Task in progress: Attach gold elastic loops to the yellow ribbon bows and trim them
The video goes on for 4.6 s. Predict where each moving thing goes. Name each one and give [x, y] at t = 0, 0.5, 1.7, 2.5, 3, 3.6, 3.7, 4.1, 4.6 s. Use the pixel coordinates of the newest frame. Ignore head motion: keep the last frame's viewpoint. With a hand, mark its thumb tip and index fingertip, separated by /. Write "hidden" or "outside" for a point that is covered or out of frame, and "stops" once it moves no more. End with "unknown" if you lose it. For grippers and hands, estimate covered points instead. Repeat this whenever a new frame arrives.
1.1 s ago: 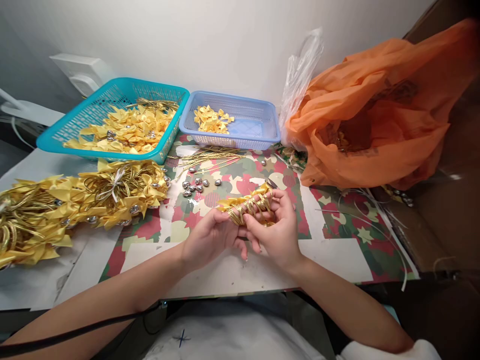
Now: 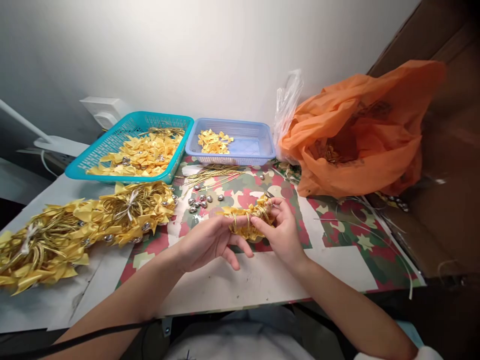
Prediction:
bunch of yellow ribbon bows with gold loops: [247, 218] [242, 216] [238, 220] stops
left hand: [240, 219]/[258, 228] [237, 225]/[237, 221] [215, 231]/[214, 240] [223, 225]/[218, 236] [228, 227]/[224, 229] [226, 226]/[222, 231] stops

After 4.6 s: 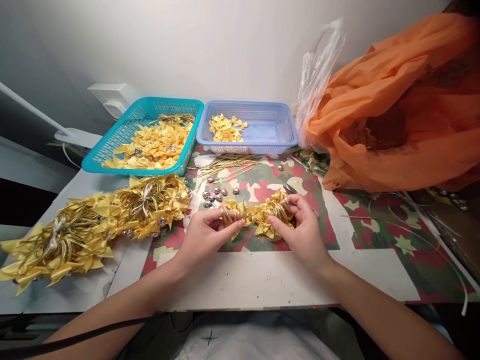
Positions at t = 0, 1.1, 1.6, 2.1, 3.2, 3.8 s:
left hand: [244, 223]/[238, 229] [249, 215]/[240, 220] [258, 216]/[251, 215] [262, 223]/[254, 223] [263, 233]/[257, 236] [263, 230]/[255, 232]
right hand: [269, 216]/[280, 207] [267, 216]/[279, 207] [267, 217]/[280, 206] [264, 220]/[274, 210] [259, 227]/[271, 217] [260, 224]/[272, 215]

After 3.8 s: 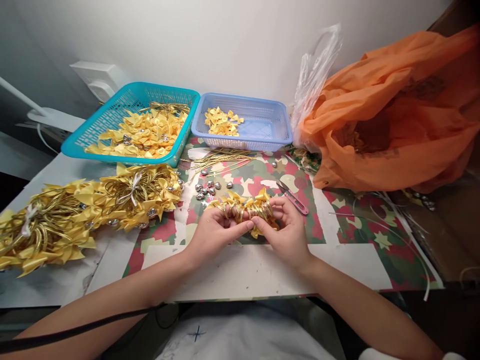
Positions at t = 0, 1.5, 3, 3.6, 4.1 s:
left hand: [255, 223]/[247, 225] [252, 220]/[247, 225] [253, 215]/[237, 215] [249, 214]/[238, 217] [250, 218]/[255, 213]
right hand: [253, 218]/[264, 209] [260, 215]/[264, 208] [263, 210]/[271, 205] stops

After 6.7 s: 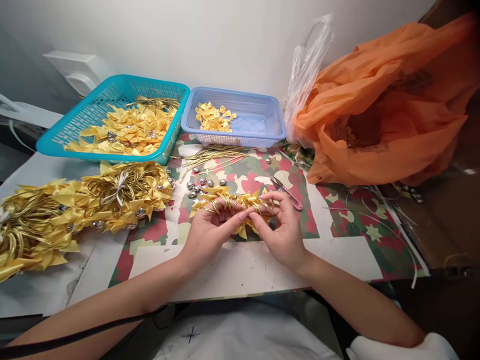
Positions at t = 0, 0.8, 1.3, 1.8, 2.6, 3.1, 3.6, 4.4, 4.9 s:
bunch of yellow ribbon bows with gold loops: [234, 207] [235, 208] [237, 209] [237, 208] [230, 208] [228, 207] [227, 208] [226, 206] [224, 203]
left hand: [251, 213]/[244, 213] [243, 211]/[243, 208] [243, 210]/[243, 208] [242, 209]/[241, 207] [250, 214]/[240, 211] [248, 216]/[239, 211] [248, 215]/[240, 210] [246, 210]/[237, 205] [249, 214]/[236, 206]
right hand: [252, 214]/[260, 202] [255, 212]/[260, 200] [255, 214]/[259, 201] [255, 213]/[259, 201] [248, 220]/[246, 207] [250, 220]/[247, 207] [250, 220]/[247, 205] [247, 213]/[241, 201] [247, 213]/[242, 202]

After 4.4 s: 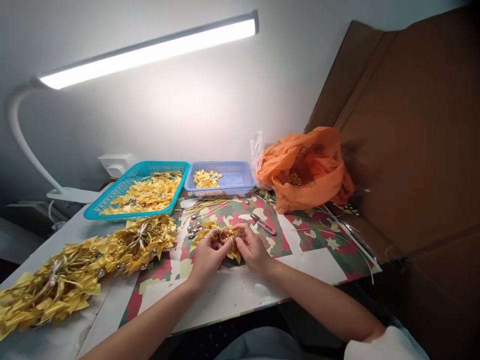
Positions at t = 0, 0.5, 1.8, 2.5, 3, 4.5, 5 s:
bunch of yellow ribbon bows with gold loops: [219, 238] [218, 236] [231, 234] [244, 240] [238, 232] stops
left hand: [234, 237]/[227, 237] [236, 239]/[226, 237] [237, 236]/[230, 232] [245, 228]/[238, 236] [237, 227]/[228, 232] [232, 225]/[232, 229] [237, 232]/[236, 230]
right hand: [235, 240]/[230, 232] [236, 243]/[231, 234] [239, 242]/[234, 219] [244, 232]/[234, 226] [290, 173]/[295, 170] [237, 223]/[242, 223] [243, 229]/[247, 233]

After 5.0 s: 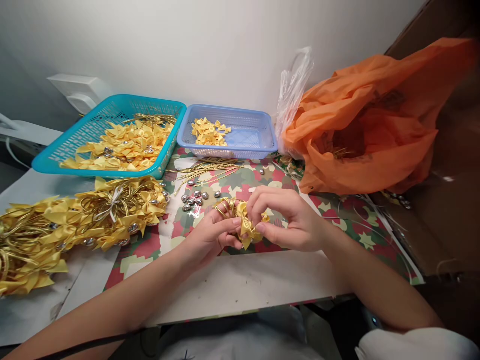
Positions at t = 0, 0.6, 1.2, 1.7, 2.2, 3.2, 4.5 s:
pink thread snips: [283, 206] [283, 206] [283, 206] [280, 199] [269, 213] [269, 218] [263, 217]
left hand: [247, 221]/[244, 214] [243, 213]/[236, 210] [244, 214]/[236, 208] [241, 213]/[227, 213] [247, 218]/[238, 215] stops
right hand: [258, 226]/[264, 234] [268, 236]/[271, 248] [276, 206]/[276, 209] [287, 199]/[287, 206] [273, 216]/[260, 221] [268, 219]/[258, 219] [264, 217]/[260, 223]

